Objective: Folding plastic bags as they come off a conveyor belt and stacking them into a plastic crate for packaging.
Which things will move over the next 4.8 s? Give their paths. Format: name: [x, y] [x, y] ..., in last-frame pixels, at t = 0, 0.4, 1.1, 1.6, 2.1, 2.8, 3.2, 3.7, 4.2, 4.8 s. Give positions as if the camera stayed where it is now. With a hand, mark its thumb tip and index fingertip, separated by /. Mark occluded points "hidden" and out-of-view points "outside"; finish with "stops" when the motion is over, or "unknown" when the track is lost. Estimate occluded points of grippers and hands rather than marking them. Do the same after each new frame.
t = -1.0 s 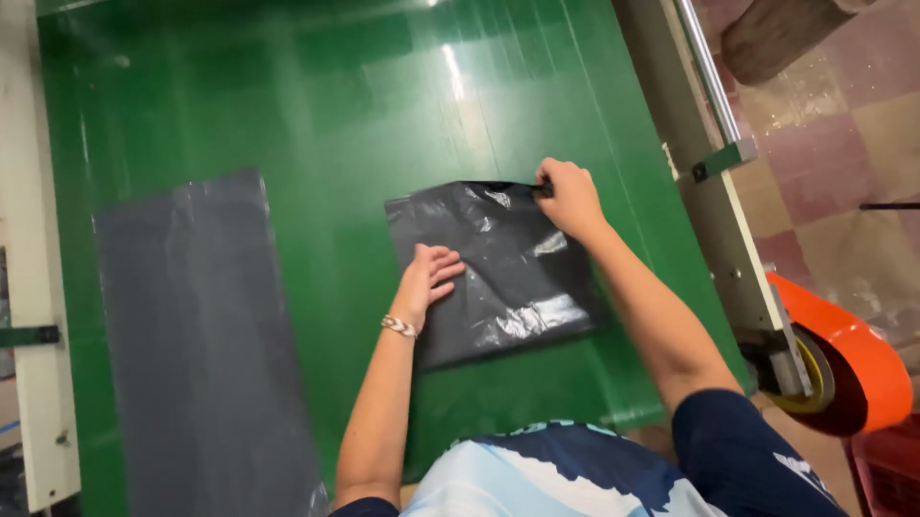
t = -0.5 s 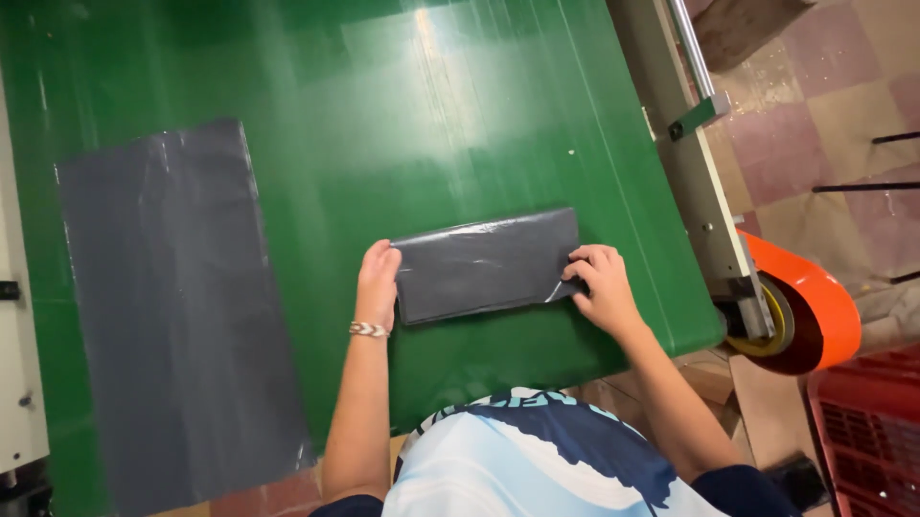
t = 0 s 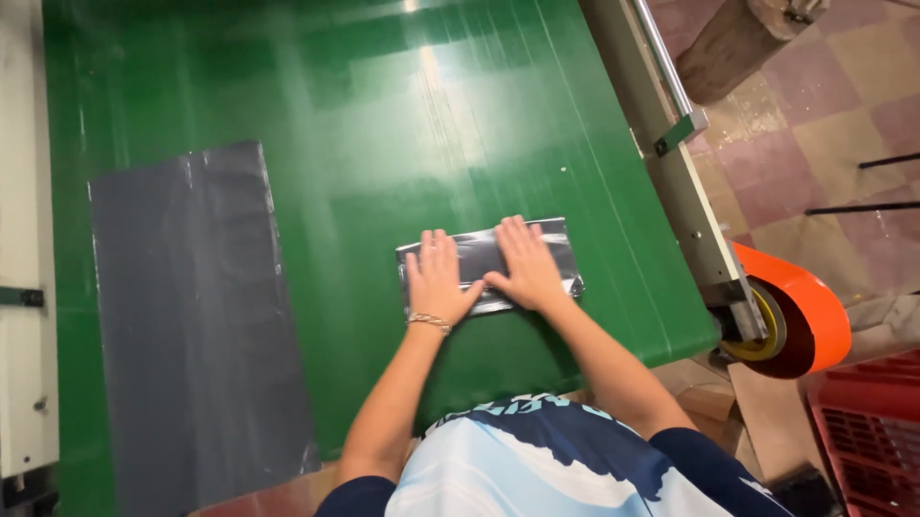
dark gray plastic bag: [486, 267] [496, 267] [532, 284] stops
dark gray plastic bag: [198, 330] [198, 330] [198, 330] [198, 330] [196, 331] [213, 282] [256, 242] [260, 241] [224, 271] [232, 283]
left hand: [482, 284]/[452, 238] [451, 322]/[442, 316] [487, 266]/[486, 272] [455, 311]/[437, 300] [223, 508]/[170, 481] [39, 339]/[39, 328] [105, 190]/[104, 189] [138, 201]/[132, 199] [53, 259]/[95, 257] [170, 297]/[127, 261]
right hand: [485, 273]/[498, 226] [494, 312]/[480, 271] [555, 314]/[546, 305] [568, 328]/[578, 304] [297, 482]/[257, 475] [235, 284]/[234, 274] [232, 165]/[240, 157] [251, 166]/[265, 152] [251, 281]/[232, 279] [182, 305]/[183, 251]

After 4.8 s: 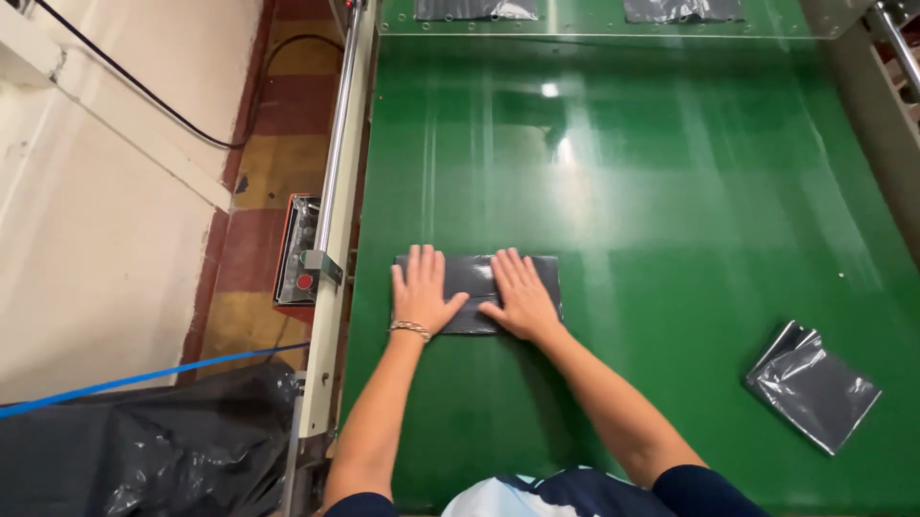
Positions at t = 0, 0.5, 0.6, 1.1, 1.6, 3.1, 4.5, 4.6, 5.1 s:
dark gray plastic bag: [814, 388] [814, 388] [814, 388] [814, 388] [814, 388] outside hidden hidden hidden
dark gray plastic bag: [476, 294] [472, 281] [478, 297] [489, 331] [484, 324] [805, 386] hidden hidden hidden
left hand: [463, 295]/[437, 253] [430, 326]/[424, 330] [447, 355]/[440, 353] [453, 303]/[469, 332] [496, 316]/[485, 311] outside outside outside outside/[676, 516]
right hand: [480, 305]/[494, 257] [461, 349]/[449, 309] [462, 373]/[453, 344] [540, 375]/[536, 373] [531, 356]/[525, 355] outside outside outside outside

